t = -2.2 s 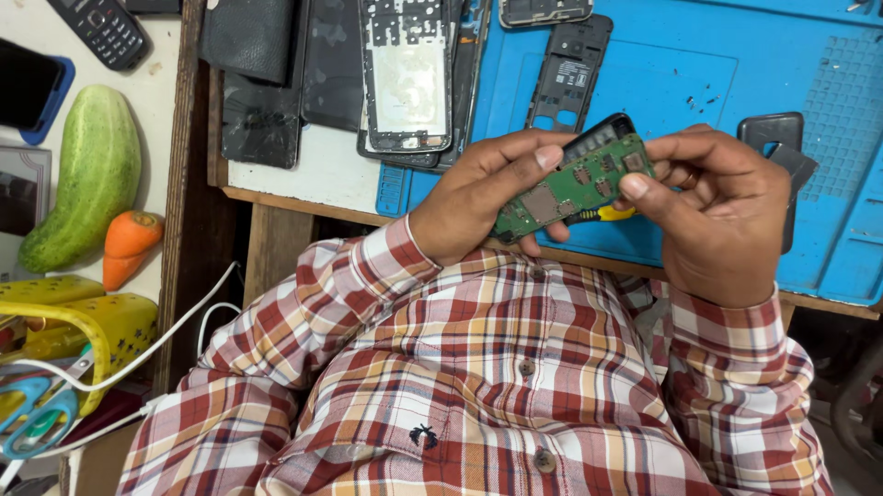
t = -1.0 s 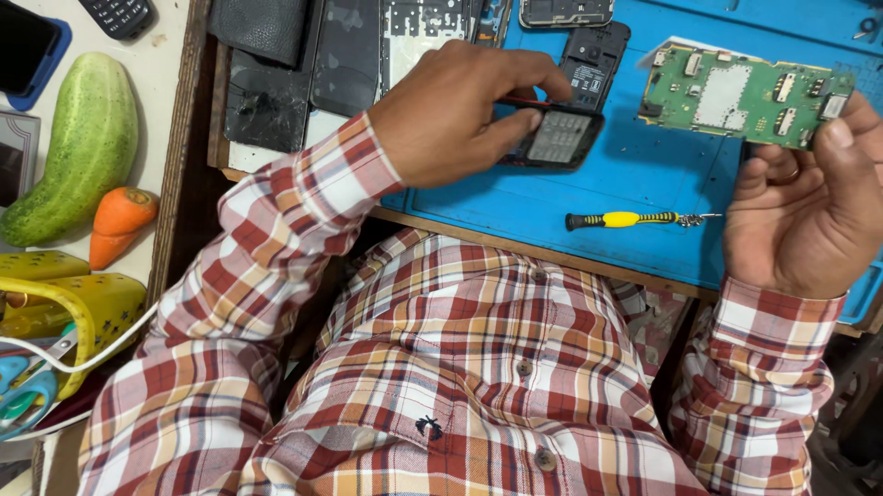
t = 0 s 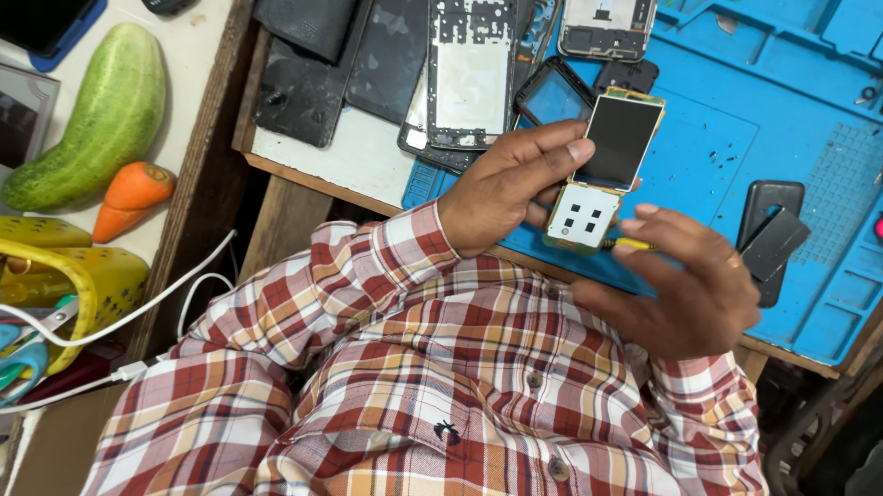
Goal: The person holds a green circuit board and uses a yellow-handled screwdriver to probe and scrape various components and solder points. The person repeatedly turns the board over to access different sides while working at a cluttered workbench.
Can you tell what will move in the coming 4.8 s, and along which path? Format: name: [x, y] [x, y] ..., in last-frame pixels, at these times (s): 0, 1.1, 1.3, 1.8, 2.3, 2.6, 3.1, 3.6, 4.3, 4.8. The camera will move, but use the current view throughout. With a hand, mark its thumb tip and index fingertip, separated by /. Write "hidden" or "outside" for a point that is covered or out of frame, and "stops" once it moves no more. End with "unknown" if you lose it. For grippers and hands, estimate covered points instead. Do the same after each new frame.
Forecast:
green circuit board with attached screen: [603, 172] [608, 203] [580, 229] [568, 234] [570, 232] [573, 247] [596, 225] [600, 223] [626, 218] [619, 217]
left hand: [582, 149]/[614, 145] [595, 180]/[638, 194] [574, 164]/[618, 212] [585, 189]/[562, 230] [596, 255]/[606, 203] [596, 222]/[596, 220] [599, 186]/[604, 203] [602, 192]/[607, 198] [586, 213]/[618, 209] [582, 218]/[612, 205]
right hand: [579, 264]/[622, 252] [609, 226]/[686, 178] [613, 252]/[661, 181] [607, 266]/[624, 197] [624, 248]/[628, 202] [678, 216]/[640, 219] [643, 221]/[662, 170] [635, 235]/[675, 159] [694, 226]/[707, 185] [728, 265]/[659, 181]

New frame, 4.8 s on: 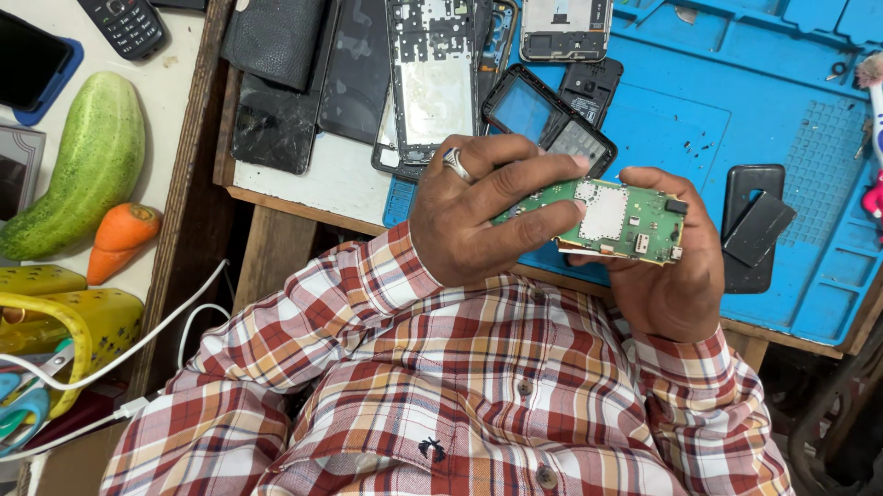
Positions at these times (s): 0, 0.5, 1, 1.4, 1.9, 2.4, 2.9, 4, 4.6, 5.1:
green circuit board with attached screen: [590, 216] [586, 202] [595, 193] [616, 191] [609, 184] [613, 180] [612, 214] [648, 189] [627, 200] [631, 251]
left hand: [555, 219]/[578, 205] [552, 205]/[579, 198] [553, 205]/[583, 191] [557, 217]/[589, 184] [573, 209]/[591, 158] [537, 159]/[597, 158] [561, 186]/[603, 196] [576, 207]/[602, 178] [578, 213]/[579, 206] [584, 218]/[626, 235]
right hand: [701, 256]/[633, 176] [610, 250]/[606, 206] [622, 232]/[632, 207] [641, 220]/[666, 197] [655, 190]/[682, 191] [678, 184]/[707, 165] [686, 191]/[693, 173] [730, 187]/[748, 172] [704, 193]/[727, 182] [709, 226]/[721, 208]

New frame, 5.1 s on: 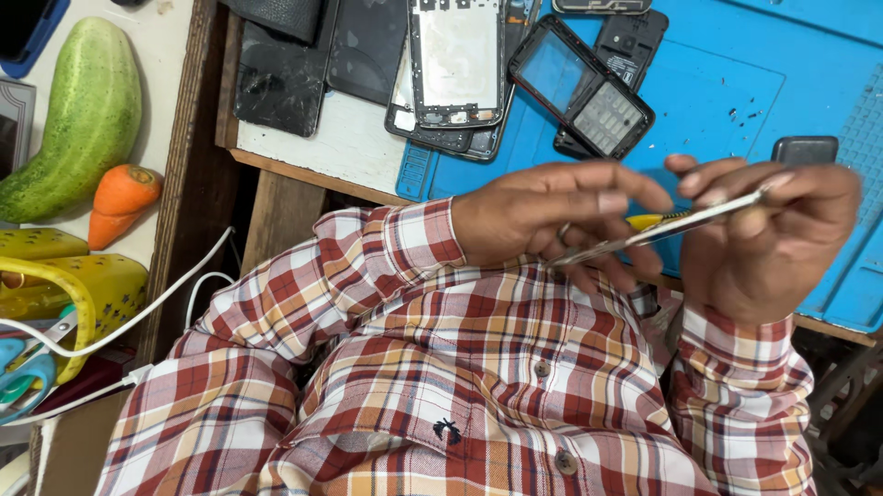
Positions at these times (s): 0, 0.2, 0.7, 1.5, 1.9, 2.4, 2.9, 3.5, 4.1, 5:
green circuit board with attached screen: [660, 230] [635, 253] [632, 160] [669, 145] [679, 144] [682, 141] [691, 138] [687, 138] [690, 135] [660, 160]
left hand: [615, 194]/[657, 213] [616, 237]/[649, 245] [607, 166]/[602, 155] [603, 189]/[636, 128] [601, 198]/[643, 123] [598, 192]/[635, 129] [600, 202]/[637, 132] [600, 203]/[641, 126] [604, 207]/[638, 128] [610, 191]/[626, 160]
right hand: [751, 206]/[764, 186] [717, 236]/[732, 208] [662, 186]/[673, 150] [701, 168]/[705, 146] [708, 167]/[712, 144] [711, 162]/[713, 145] [719, 163]/[719, 146] [717, 164]/[717, 147] [717, 160]/[717, 143] [692, 182]/[697, 162]

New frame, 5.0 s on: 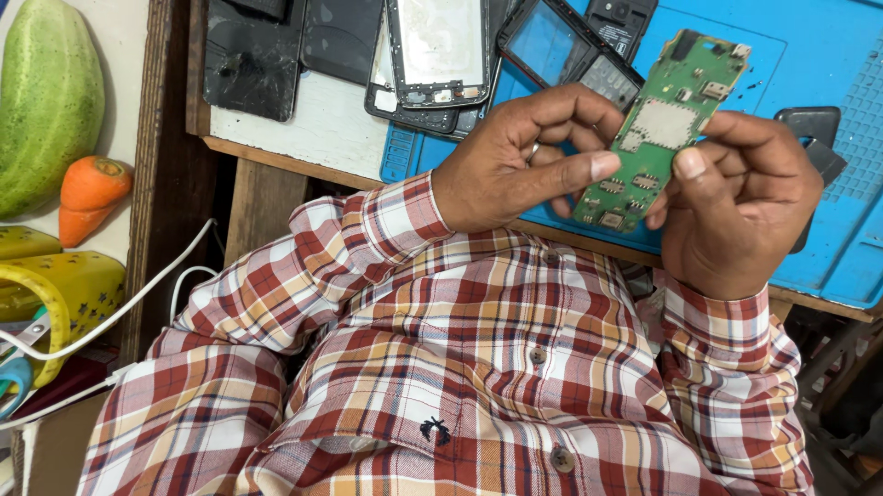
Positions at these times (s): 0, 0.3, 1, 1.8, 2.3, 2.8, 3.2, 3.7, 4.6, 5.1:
green circuit board with attached screen: [658, 132] [639, 135] [564, 50] [573, 49] [576, 82] [597, 108] [620, 107] [633, 104] [635, 124] [647, 130]
black phone front casing with keypad: [570, 58] [570, 58] [570, 58] [723, 33] [702, 50] stops
yellow-handled screwdriver: [651, 204] [651, 204] [749, 148] [781, 98] [793, 150] [809, 220] [702, 212] [716, 191] [692, 193] [689, 185]
left hand: [605, 167]/[623, 134] [599, 154]/[616, 127] [486, 48]/[497, 63] [538, 63]/[545, 22] [539, 98]/[558, 62] [567, 135]/[577, 102] [584, 130]/[588, 108] [585, 129]/[605, 101] [578, 141]/[611, 94] [583, 183]/[613, 102]
right hand: [693, 155]/[697, 134] [660, 173]/[680, 157] [703, 150]/[726, 129] [698, 128]/[786, 101] [869, 146]/[848, 140] [738, 178]/[691, 184] [638, 177]/[686, 117] [652, 174]/[698, 124] [639, 183]/[656, 141] [639, 179]/[653, 170]

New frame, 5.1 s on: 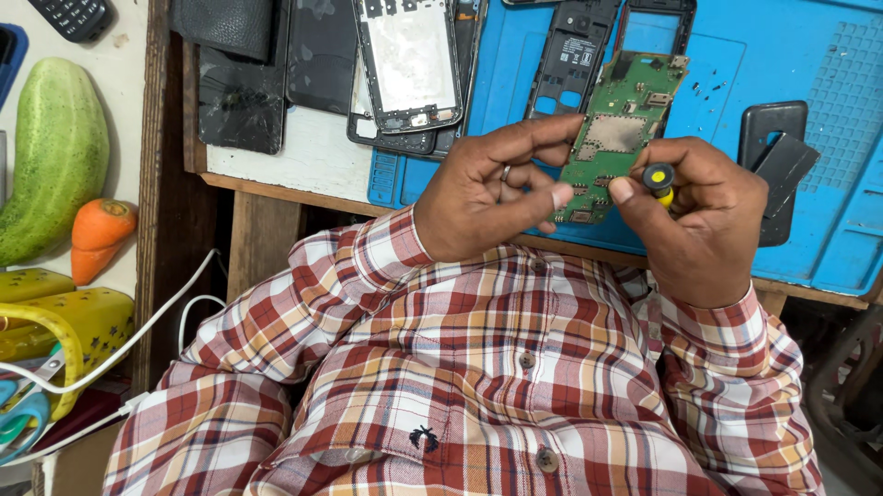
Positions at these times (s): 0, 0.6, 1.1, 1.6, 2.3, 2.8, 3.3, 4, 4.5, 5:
green circuit board with attached screen: [617, 138] [611, 139] [602, 140] [602, 152] [604, 162] [607, 169] [607, 170] [608, 169] [609, 165] [620, 153]
yellow-handled screwdriver: [661, 187] [654, 189] [648, 193] [680, 169] [684, 171] [686, 173] [687, 173] [687, 171] [687, 165] [690, 147]
left hand: [560, 193]/[581, 115] [554, 195]/[577, 113] [553, 177]/[577, 114] [559, 179]/[583, 143] [562, 190]/[582, 152] [563, 194]/[585, 155] [563, 197]/[584, 158] [565, 194]/[586, 158] [568, 192]/[587, 156] [572, 187]/[600, 147]
right hand: [616, 185]/[628, 175] [618, 189]/[626, 172] [614, 196]/[622, 171] [646, 169]/[642, 168] [643, 185]/[643, 189] [645, 192]/[646, 193] [648, 193]/[649, 194] [644, 190]/[647, 192] [649, 184]/[644, 184] [654, 163]/[655, 163]

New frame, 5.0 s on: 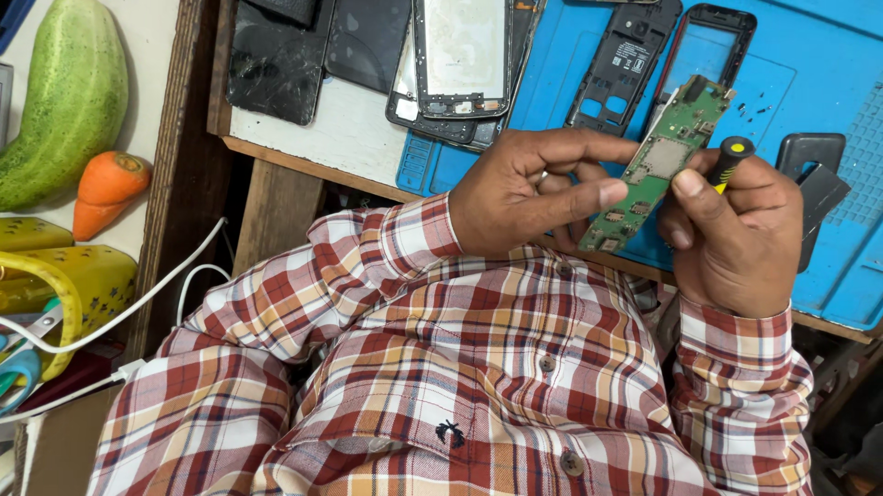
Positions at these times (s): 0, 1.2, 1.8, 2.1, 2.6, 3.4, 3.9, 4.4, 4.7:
green circuit board with attached screen: [658, 164] [652, 169] [658, 172] [649, 174] [639, 181] [640, 182] [651, 175] [630, 210] [630, 221]
yellow-handled screwdriver: [727, 165] [733, 192] [738, 197] [737, 196] [729, 200] [729, 203] [741, 200] [746, 205] [737, 209]
left hand: [609, 192]/[640, 155] [599, 182]/[597, 189] [599, 185]/[596, 198] [600, 174]/[611, 178] [598, 168]/[604, 180] [599, 169]/[603, 183] [607, 167]/[621, 171] [616, 208]/[616, 209] [624, 225]/[623, 221]
right hand: [689, 177]/[688, 177] [668, 195]/[681, 189] [670, 196]/[687, 192] [668, 201]/[684, 187] [660, 205]/[677, 193] [659, 206]/[678, 197] [666, 203]/[686, 191] [677, 194]/[698, 157] [669, 198]/[688, 182]

